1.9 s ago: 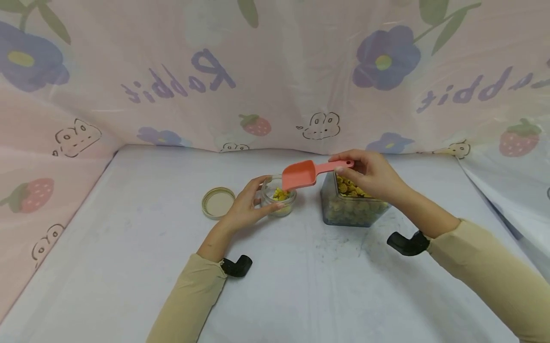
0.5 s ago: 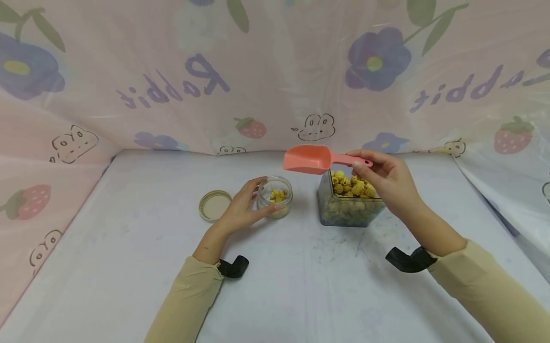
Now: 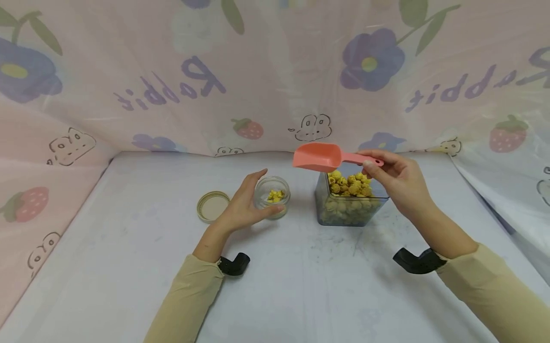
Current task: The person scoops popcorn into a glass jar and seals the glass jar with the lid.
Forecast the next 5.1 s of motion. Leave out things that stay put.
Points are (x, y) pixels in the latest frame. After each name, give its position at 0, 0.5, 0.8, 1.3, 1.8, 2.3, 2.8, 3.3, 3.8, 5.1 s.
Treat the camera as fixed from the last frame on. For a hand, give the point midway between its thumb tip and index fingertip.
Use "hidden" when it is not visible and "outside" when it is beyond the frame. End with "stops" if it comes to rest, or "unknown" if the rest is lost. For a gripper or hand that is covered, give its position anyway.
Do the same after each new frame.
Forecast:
pink plastic scoop: (327, 157) (343, 156) (356, 157) (374, 164) (380, 168) (382, 169) (381, 170) (377, 170) (375, 170) (365, 176)
right hand: (365, 159) (382, 160) (395, 163) (415, 171) (420, 177) (423, 177) (422, 175) (415, 171) (411, 167) (399, 172)

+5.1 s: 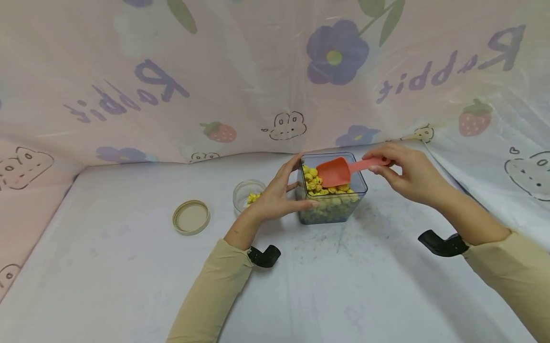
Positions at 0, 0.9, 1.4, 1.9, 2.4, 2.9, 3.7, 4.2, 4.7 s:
pink plastic scoop: (341, 171) (332, 173) (331, 174) (332, 172) (335, 169) (336, 166) (339, 161) (338, 160) (333, 157)
left hand: (314, 177) (312, 176) (313, 176) (313, 176) (313, 176) (312, 176) (312, 177) (297, 179) (276, 178)
right hand: (373, 165) (361, 169) (357, 172) (364, 170) (367, 171) (369, 172) (371, 170) (371, 168) (367, 163)

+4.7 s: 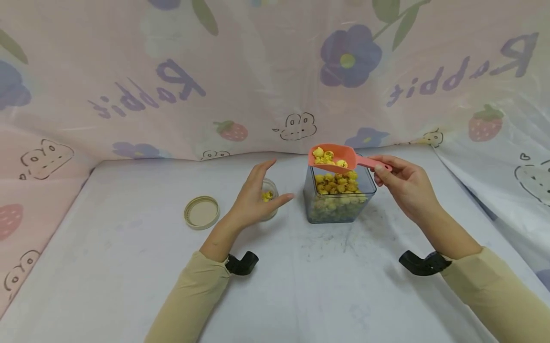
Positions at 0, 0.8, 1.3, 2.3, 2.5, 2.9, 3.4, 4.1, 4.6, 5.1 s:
pink plastic scoop: (343, 157) (326, 152) (315, 151) (296, 163) (294, 166) (291, 171) (288, 174) (288, 176) (289, 175) (294, 170)
left hand: (286, 176) (269, 179) (262, 185) (261, 193) stops
right hand: (377, 164) (361, 157) (347, 153) (328, 159) (325, 161) (321, 165) (316, 168) (315, 168) (317, 167) (325, 163)

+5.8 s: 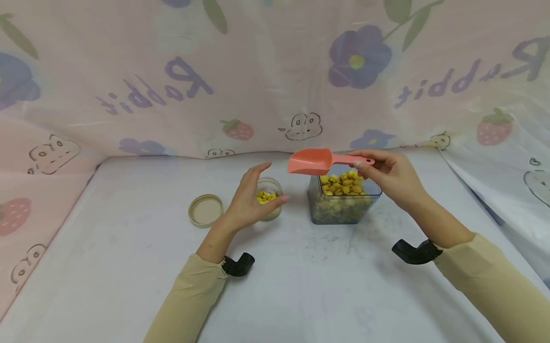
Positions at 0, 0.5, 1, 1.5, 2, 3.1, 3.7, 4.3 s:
pink plastic scoop: (319, 161) (340, 160) (356, 161) (364, 164) (363, 169) (358, 175) (352, 177) (353, 179)
left hand: (280, 180) (299, 175) (314, 176) (325, 175) (330, 176) stops
right hand: (356, 160) (377, 162) (395, 164) (403, 165) (401, 163) (381, 162) (376, 165) (378, 170)

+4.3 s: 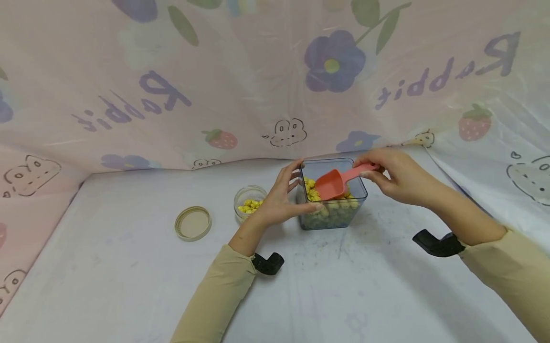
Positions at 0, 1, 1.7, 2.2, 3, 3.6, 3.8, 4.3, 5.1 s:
pink plastic scoop: (337, 182) (329, 183) (334, 179) (336, 175) (337, 170) (328, 165) (324, 164) (312, 161) (288, 162)
right hand: (360, 172) (353, 176) (363, 175) (366, 175) (369, 170) (362, 165) (358, 164) (344, 159) (318, 157)

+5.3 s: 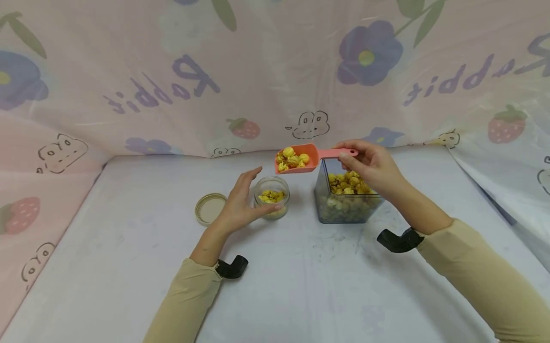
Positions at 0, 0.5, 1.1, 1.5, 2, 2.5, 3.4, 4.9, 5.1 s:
pink plastic scoop: (308, 157) (300, 165) (298, 173) (298, 175) (300, 174) (305, 164) (345, 158) (372, 169) (371, 170)
left hand: (272, 188) (271, 193) (271, 194) (271, 194) (271, 194) (271, 192) (299, 176) (335, 178) (336, 178)
right hand: (340, 152) (329, 159) (326, 165) (325, 166) (327, 165) (337, 157) (383, 158) (405, 161) (403, 161)

